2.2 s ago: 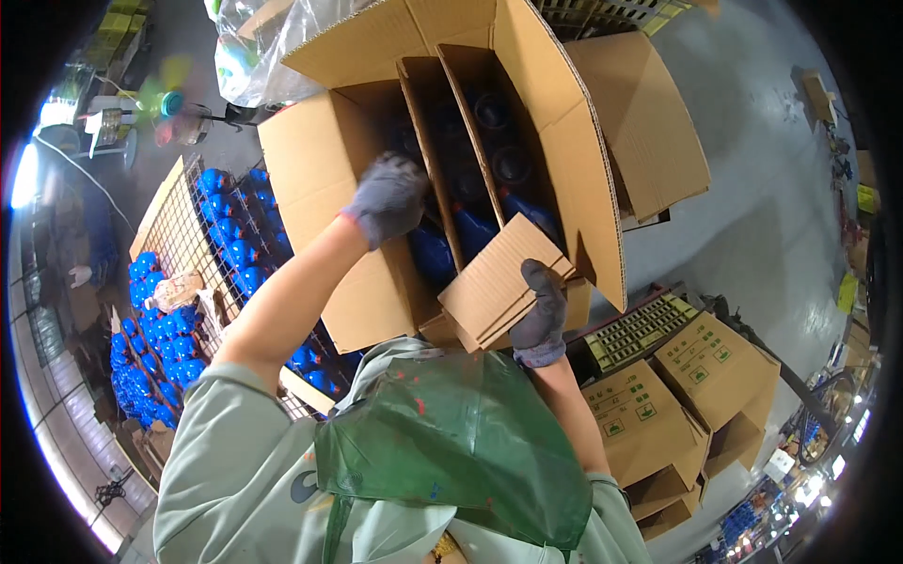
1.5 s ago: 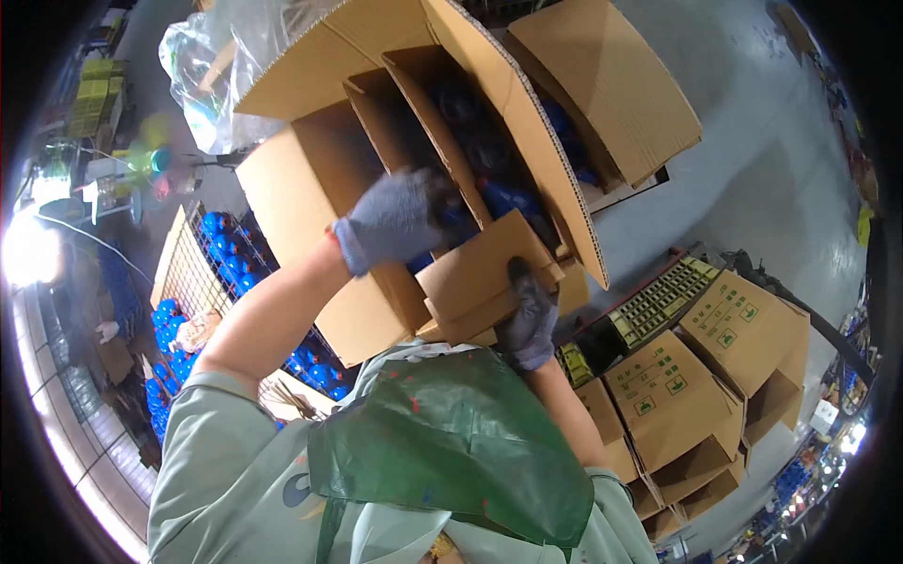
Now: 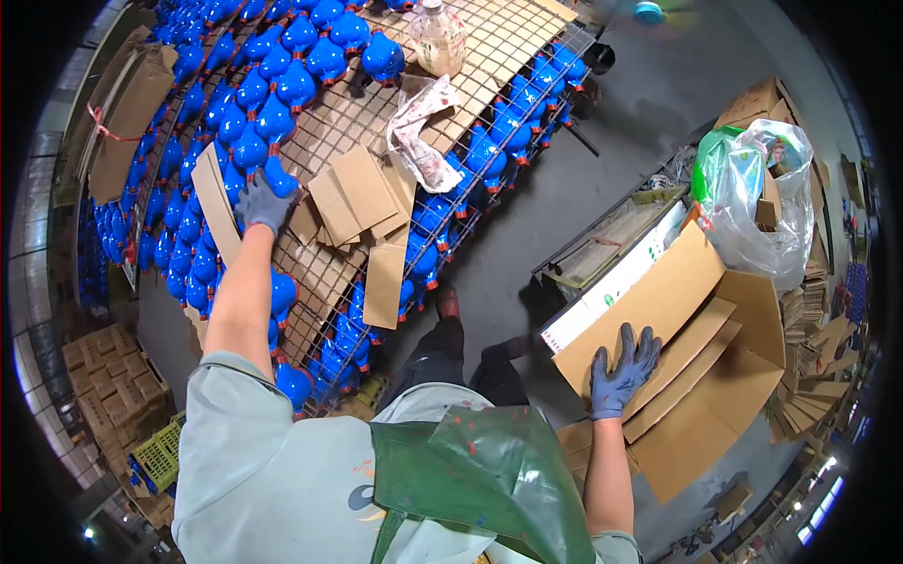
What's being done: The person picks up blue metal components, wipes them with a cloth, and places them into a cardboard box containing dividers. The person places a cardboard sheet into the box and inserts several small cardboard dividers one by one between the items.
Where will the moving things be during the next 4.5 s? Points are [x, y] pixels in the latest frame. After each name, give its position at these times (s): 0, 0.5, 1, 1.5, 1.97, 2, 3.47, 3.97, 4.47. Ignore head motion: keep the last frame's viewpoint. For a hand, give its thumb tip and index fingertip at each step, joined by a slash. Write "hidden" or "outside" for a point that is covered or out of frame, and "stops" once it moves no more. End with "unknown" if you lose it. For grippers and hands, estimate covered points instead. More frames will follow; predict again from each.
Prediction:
blue metal component: [274, 180] [435, 251] [702, 358] hidden hidden hidden hidden hidden hidden
blue metal component: [279, 292] [279, 292] [279, 292] [279, 292] [266, 285] [267, 282] [689, 350] hidden hidden
left hand: [291, 191]/[255, 168] [420, 239]/[468, 248] [614, 370]/[628, 360] [557, 406]/[573, 391] [291, 288]/[250, 268] [293, 287]/[251, 267] [632, 381]/[632, 377] [620, 421]/[628, 405] [367, 384]/[364, 368]
right hand: [604, 351]/[628, 325] [599, 345]/[626, 323] [718, 358]/[730, 350] [654, 297]/[641, 286] [667, 323]/[679, 311] [656, 329]/[677, 318] [678, 338]/[697, 328] [655, 335]/[661, 324] [657, 334]/[656, 327]

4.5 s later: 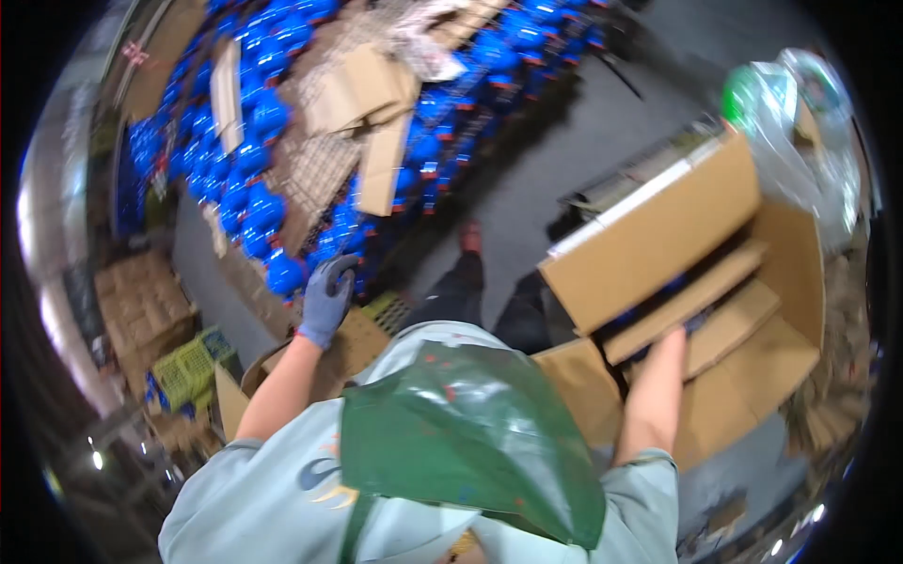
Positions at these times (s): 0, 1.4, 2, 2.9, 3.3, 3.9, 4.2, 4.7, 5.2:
stack of small cardboard dividers: [360, 87] [360, 87] [360, 87] [348, 101] [349, 106] [452, 49] [657, 322] [657, 376] [659, 343]
blue metal component: [286, 275] [745, 359] [707, 306] hidden hidden hidden hidden hidden hidden
left hand: [350, 276]/[349, 258] [674, 361]/[679, 358] [641, 349]/[643, 346] [375, 99]/[345, 88] [354, 111]/[323, 97] [464, 90]/[437, 38] [639, 322]/[670, 248] [712, 219]/[713, 211] [690, 220]/[686, 213]
right hand: [686, 279]/[686, 273] [796, 421]/[801, 403] [719, 310]/[725, 316] [738, 335]/[738, 319] [626, 245]/[644, 219] [607, 253]/[665, 204] [676, 310]/[689, 271] [675, 392]/[685, 350] [675, 362]/[681, 340]

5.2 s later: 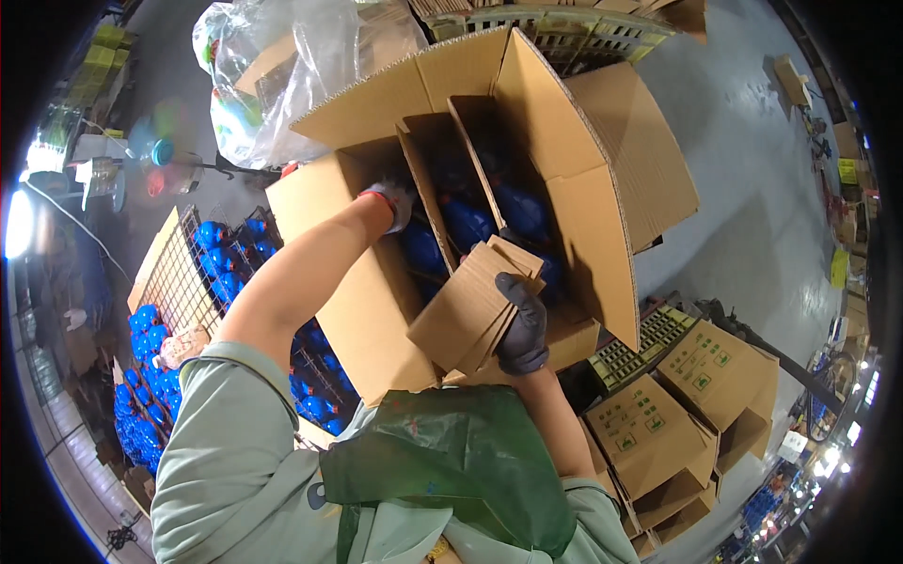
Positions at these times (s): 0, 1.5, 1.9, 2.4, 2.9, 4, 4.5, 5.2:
stack of small cardboard dividers: [476, 306] [531, 287] [290, 408] [275, 424] stops
blue metal component: hidden hidden hidden [275, 470] [329, 349] hidden hidden [410, 191]
blue metal component: hidden hidden [324, 510] [324, 510] [324, 510] [331, 506] [327, 473] [445, 148]
blue metal component: hidden hidden [340, 526] [340, 526] [340, 526] hidden [356, 515] [363, 455]
left hand: [399, 202]/[399, 197] [520, 285]/[518, 226] [286, 399]/[281, 397] [282, 460]/[269, 475] [268, 396]/[301, 372] [339, 491]/[326, 506] [343, 512]/[349, 508] [334, 458]/[353, 435]
right hand: [507, 285]/[501, 255] [541, 285]/[535, 257] [376, 317]/[354, 288] [402, 292]/[375, 271] [363, 333]/[355, 290] [322, 363]/[308, 347] [320, 423]/[324, 433] [459, 113]/[480, 90]

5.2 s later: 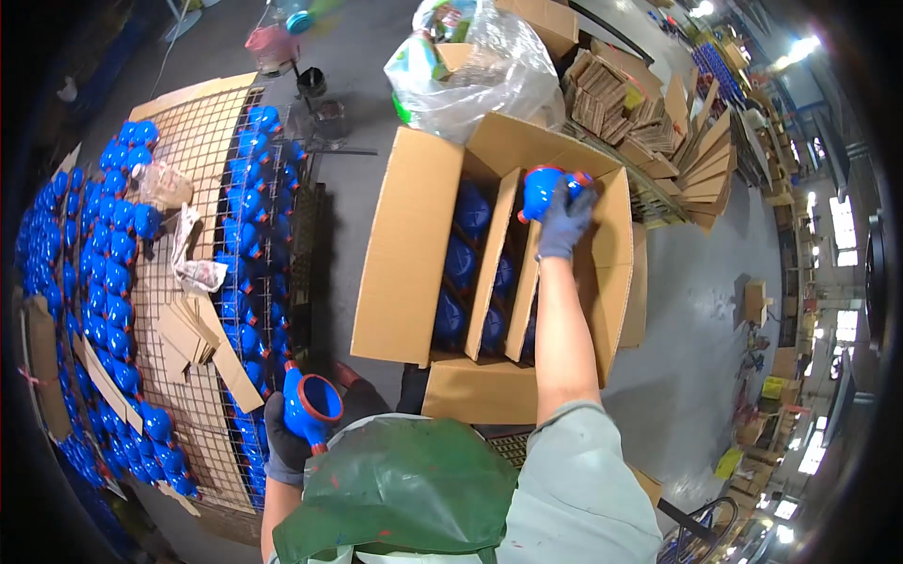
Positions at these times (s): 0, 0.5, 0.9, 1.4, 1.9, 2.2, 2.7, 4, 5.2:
blue metal component: [550, 193] hidden hidden hidden hidden hidden hidden hidden [510, 220]
blue metal component: [309, 406] [353, 354] [636, 190] [561, 197] hidden hidden hidden hidden [548, 220]
long cardboard strip: [229, 362] [229, 362] [229, 362] [229, 362] [229, 362] [229, 362] [203, 354] [361, 201] [458, 234]
pair of long cardboard strips: [110, 388] [110, 388] [110, 388] [110, 388] [110, 388] [110, 388] [110, 388] [386, 243] [535, 276]
left hand: [269, 397]/[295, 385] [298, 342]/[336, 329] [535, 233]/[542, 213] [523, 272]/[521, 262] [548, 290]/[544, 281] [421, 313]/[425, 291] [232, 406]/[220, 394] [347, 316]/[310, 230] [470, 295]/[443, 247]
right hand: [554, 181]/[569, 176] [497, 194]/[504, 181] [644, 178]/[627, 151] [539, 189]/[557, 184] [533, 208]/[533, 205] [518, 211]/[522, 199] [532, 223]/[536, 213] [382, 281]/[367, 272] [496, 335]/[518, 302]

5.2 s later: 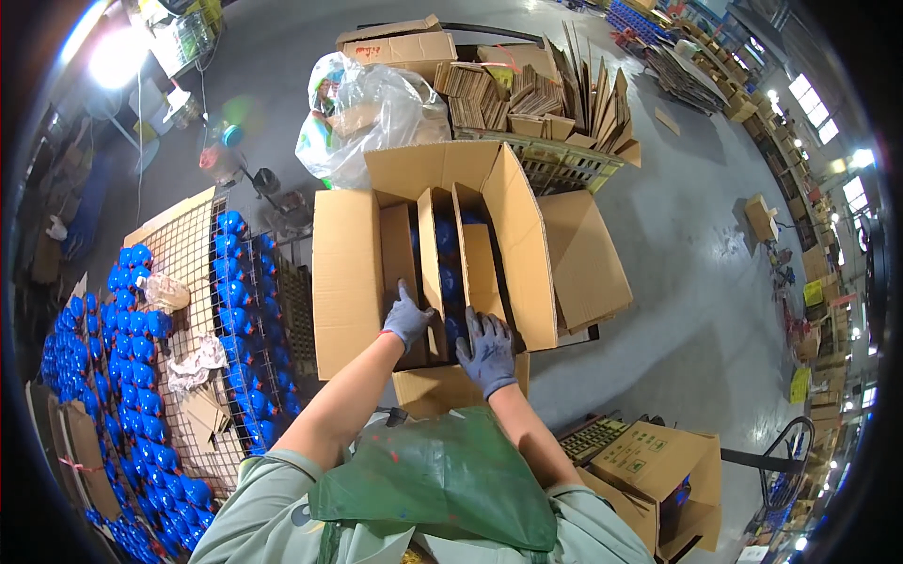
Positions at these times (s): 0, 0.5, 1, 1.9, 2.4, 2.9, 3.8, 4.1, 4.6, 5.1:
blue metal component: hidden hidden hidden hidden [201, 486] [241, 453] [408, 328] stops
blue metal component: hidden hidden hidden hidden [214, 521] [208, 516] [336, 360] [454, 312] [452, 328] [452, 328]
blue metal component: hidden hidden hidden hidden [225, 541] [225, 541] [225, 541] [225, 541] [231, 543] [283, 397]
pair of long cardboard strips: [481, 275] [485, 279] [489, 244] [450, 254] stops
left hand: [436, 313]/[400, 278] [421, 317]/[401, 269] [405, 284]/[385, 244] [371, 380]/[372, 359] [212, 480]/[191, 483] [216, 504]/[197, 505] [332, 354]/[337, 335] [337, 390]/[331, 357] [237, 533]/[231, 554] [265, 400]/[298, 392]
right hand: [463, 340]/[472, 303] [484, 360]/[485, 320] [497, 322]/[501, 281] [441, 363]/[450, 331] [333, 371]/[322, 353] [224, 455]/[221, 431] [394, 343]/[394, 305] [457, 307]/[471, 275] [411, 335]/[411, 304] [348, 387]/[348, 337]

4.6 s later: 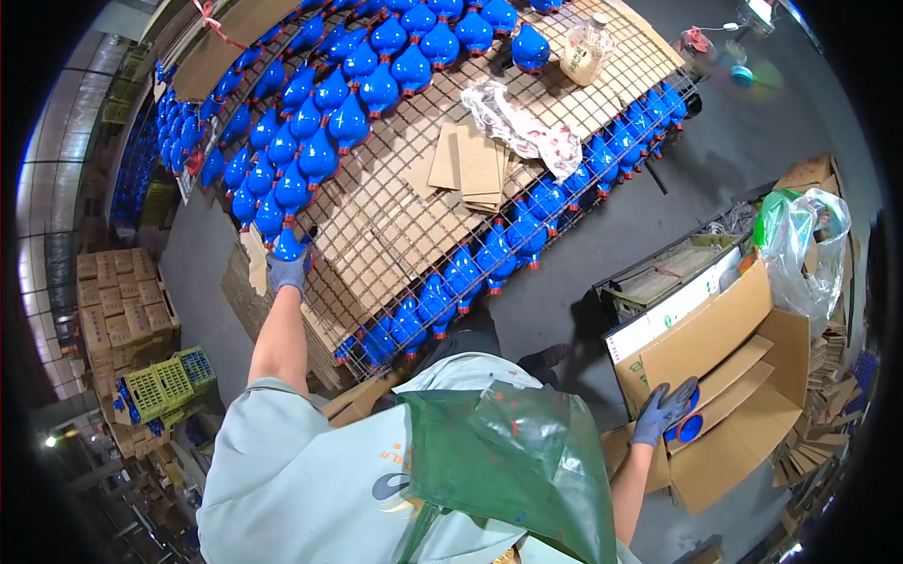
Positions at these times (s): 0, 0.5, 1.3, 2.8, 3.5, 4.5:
stack of small cardboard dividers: [468, 165] [468, 165] [468, 165] [607, 454] [628, 418] [683, 406]
blue metal component: [289, 250] [637, 350] [685, 450] [698, 457] stops
left hand: [307, 247]/[269, 249] [630, 335]/[628, 344] [679, 389]/[696, 380] [723, 374]/[720, 381] [720, 406]/[722, 403] [709, 414]/[732, 395]
right hand: [669, 387]/[695, 379] [649, 396]/[693, 378] [700, 398]/[712, 396] [670, 490]/[676, 469] [676, 464]/[680, 444] [727, 441]/[734, 426]

